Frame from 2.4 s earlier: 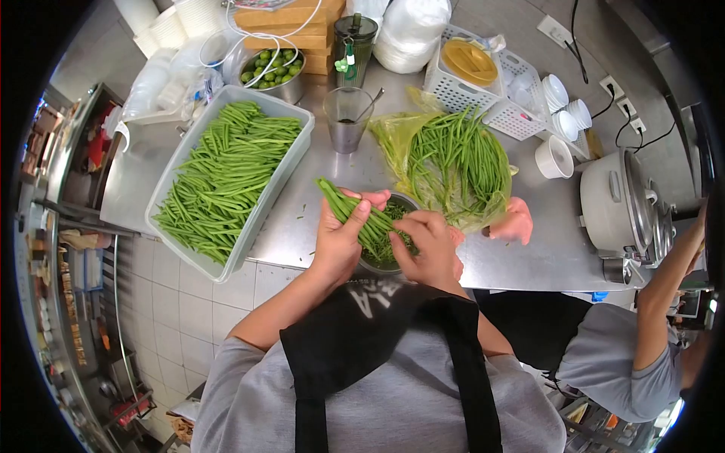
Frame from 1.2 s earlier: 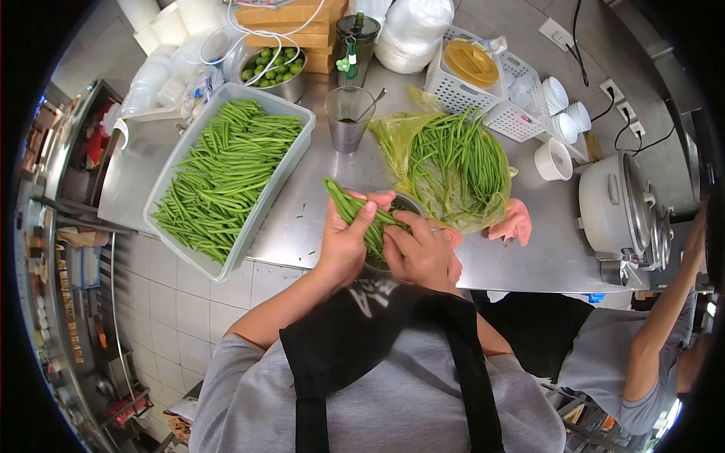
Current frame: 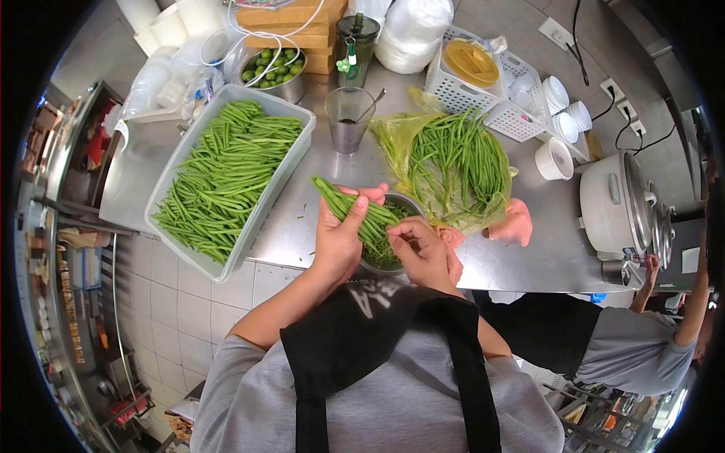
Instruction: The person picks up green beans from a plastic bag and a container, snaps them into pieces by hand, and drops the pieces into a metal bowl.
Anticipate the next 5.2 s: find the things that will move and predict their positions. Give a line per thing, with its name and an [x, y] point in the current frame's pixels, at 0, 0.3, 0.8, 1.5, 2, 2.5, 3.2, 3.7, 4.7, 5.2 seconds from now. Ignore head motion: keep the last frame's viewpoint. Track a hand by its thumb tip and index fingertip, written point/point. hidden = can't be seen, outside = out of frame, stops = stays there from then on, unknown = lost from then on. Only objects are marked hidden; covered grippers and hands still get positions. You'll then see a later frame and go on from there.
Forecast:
left hand: [363, 199]/[355, 191] [363, 200]/[355, 192] [351, 190]/[350, 187] [359, 191]/[361, 188] [362, 190]/[362, 187] [367, 196]/[364, 191] [358, 192]/[354, 189] [352, 189]/[354, 190] [364, 195]/[358, 190] [352, 199]/[351, 192]
right hand: [391, 240]/[390, 234] [388, 240]/[385, 235] [397, 238]/[391, 235] [402, 231]/[401, 227] [385, 240]/[381, 236] [385, 242]/[383, 237] [395, 246]/[396, 238] [391, 249]/[389, 244] [386, 244]/[387, 237] [370, 254]/[373, 247]

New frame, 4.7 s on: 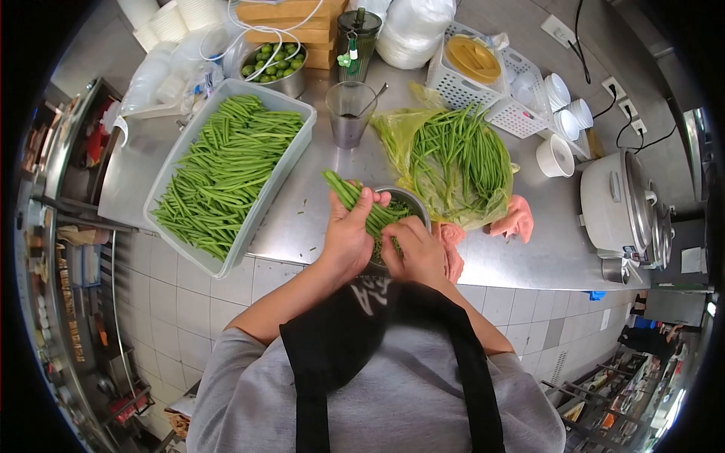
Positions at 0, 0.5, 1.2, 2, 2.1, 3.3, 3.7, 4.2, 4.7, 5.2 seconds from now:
bunch of green beans: [365, 206] [355, 209] [313, 217] [342, 211] [348, 211] [308, 194] [348, 212] [237, 196] hidden hidden
left hand: [366, 190]/[360, 185] [354, 194]/[353, 187] [308, 197]/[316, 203] [334, 193]/[351, 205] [340, 195]/[357, 206] [303, 175]/[315, 180] [342, 195]/[353, 200] [236, 180]/[237, 173] [204, 224]/[172, 222] [380, 231]/[385, 223]
right hand: [388, 240]/[389, 232] [371, 250]/[375, 242] [335, 250]/[334, 241] [362, 240]/[362, 228] [371, 242]/[371, 229] [402, 239]/[401, 231] [380, 240]/[376, 229] [403, 231]/[402, 231] [397, 237]/[400, 234] [412, 246]/[411, 236]

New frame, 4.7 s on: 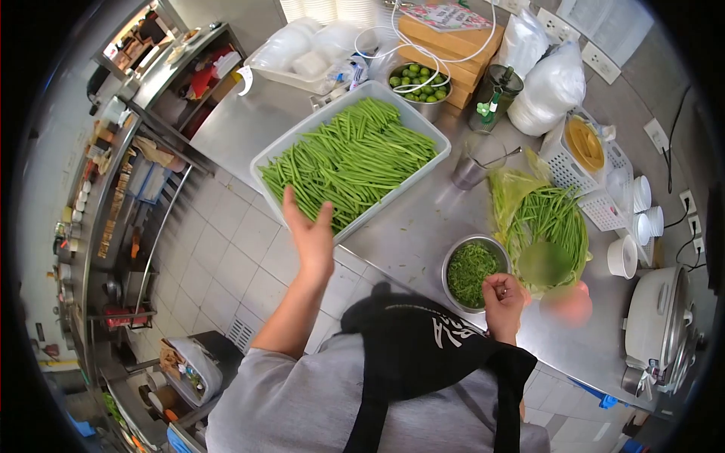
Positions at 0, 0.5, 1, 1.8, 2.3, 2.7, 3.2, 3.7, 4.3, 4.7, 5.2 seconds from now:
bunch of green beans: hidden hidden hidden [568, 249] [565, 268] [554, 254] [487, 255] [487, 284] [486, 265] stops
left hand: [324, 204]/[290, 187] [479, 273]/[484, 268] [476, 277]/[485, 260] [479, 274]/[486, 260] [486, 282]/[492, 267] [537, 266]/[532, 246] [506, 262]/[504, 239] [497, 315]/[500, 301] [499, 281]/[496, 263] [499, 281]/[495, 266] [497, 284]/[496, 269]
right hand: [486, 283]/[489, 282] [492, 296]/[494, 287] [567, 259]/[574, 255] [556, 257]/[561, 255] [554, 280]/[556, 274] [541, 280]/[545, 263] [486, 292]/[487, 271] [497, 260]/[482, 250] [513, 286]/[514, 264] [505, 275]/[510, 267] [513, 281]/[517, 265]

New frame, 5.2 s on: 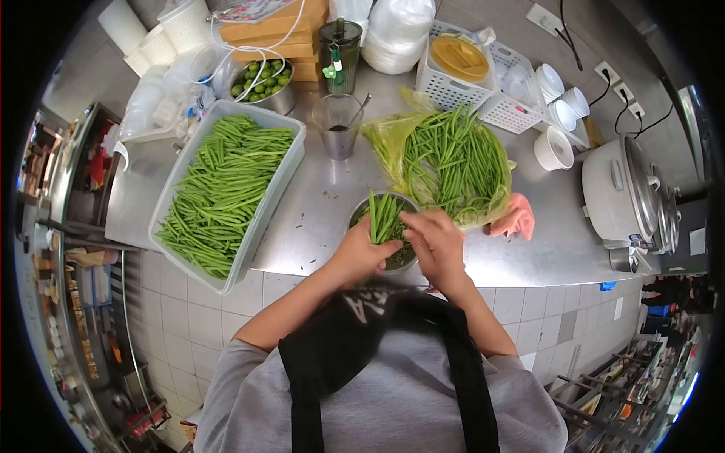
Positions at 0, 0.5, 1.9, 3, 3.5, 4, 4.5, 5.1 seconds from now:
left hand: [400, 243]/[394, 228] [404, 248]/[397, 228] [406, 255]/[394, 252] [407, 269]/[395, 264] [401, 257]/[389, 260] [399, 246]/[400, 253] [401, 238]/[399, 241] [395, 240]/[390, 228]
right hand: [410, 234]/[406, 217] [403, 237]/[406, 229] [419, 230]/[413, 217] [421, 234]/[414, 224] [419, 233]/[427, 227] [420, 239]/[421, 231] [421, 232]/[423, 220] [422, 231]/[418, 218]

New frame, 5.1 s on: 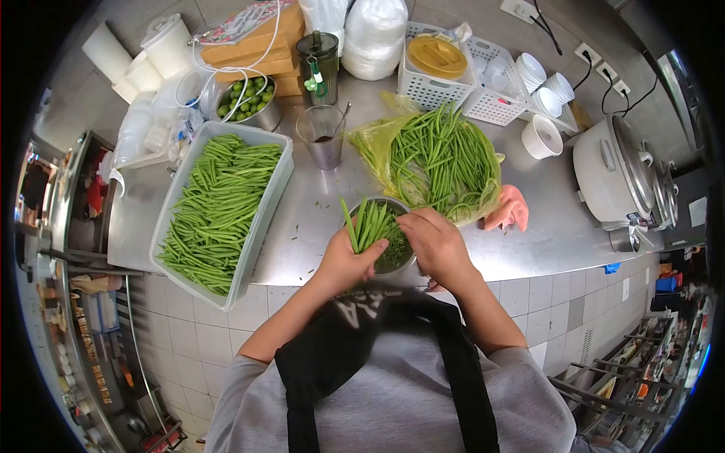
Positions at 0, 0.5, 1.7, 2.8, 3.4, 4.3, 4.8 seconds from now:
bunch of green beans: [365, 236] [365, 236] [369, 235] [372, 235] [377, 238] [381, 242] [383, 242]
left hand: [386, 242]/[380, 232] [385, 243]/[379, 233] [389, 242]/[381, 235] [389, 248]/[384, 235] [390, 253]/[383, 235] [392, 257]/[387, 235] [392, 259]/[387, 235]

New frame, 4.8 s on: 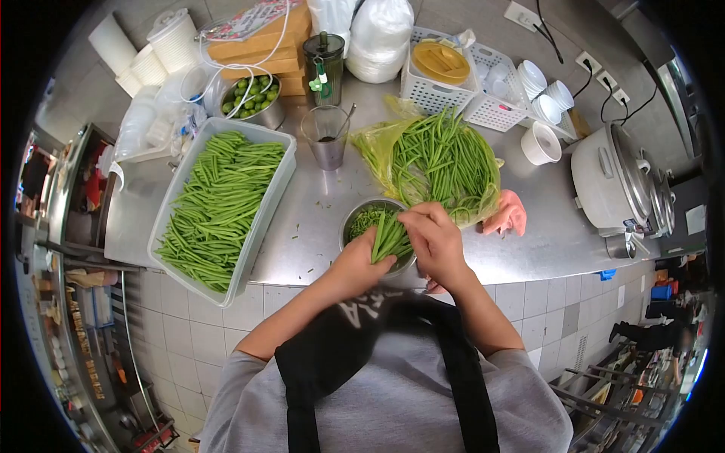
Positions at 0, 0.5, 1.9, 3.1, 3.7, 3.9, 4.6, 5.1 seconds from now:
left hand: [393, 259]/[389, 235] [395, 262]/[386, 241] [362, 250]/[365, 236] [362, 248]/[365, 233] [357, 241]/[357, 230] [356, 240]/[356, 229] [362, 243]/[363, 232] [371, 242]/[365, 227]
right hand: [412, 228]/[406, 215] [417, 220]/[412, 210] [407, 244]/[402, 230] [416, 235]/[411, 227] [420, 248]/[413, 236] [418, 248]/[412, 234] [404, 240]/[401, 231] [409, 223]/[411, 220]

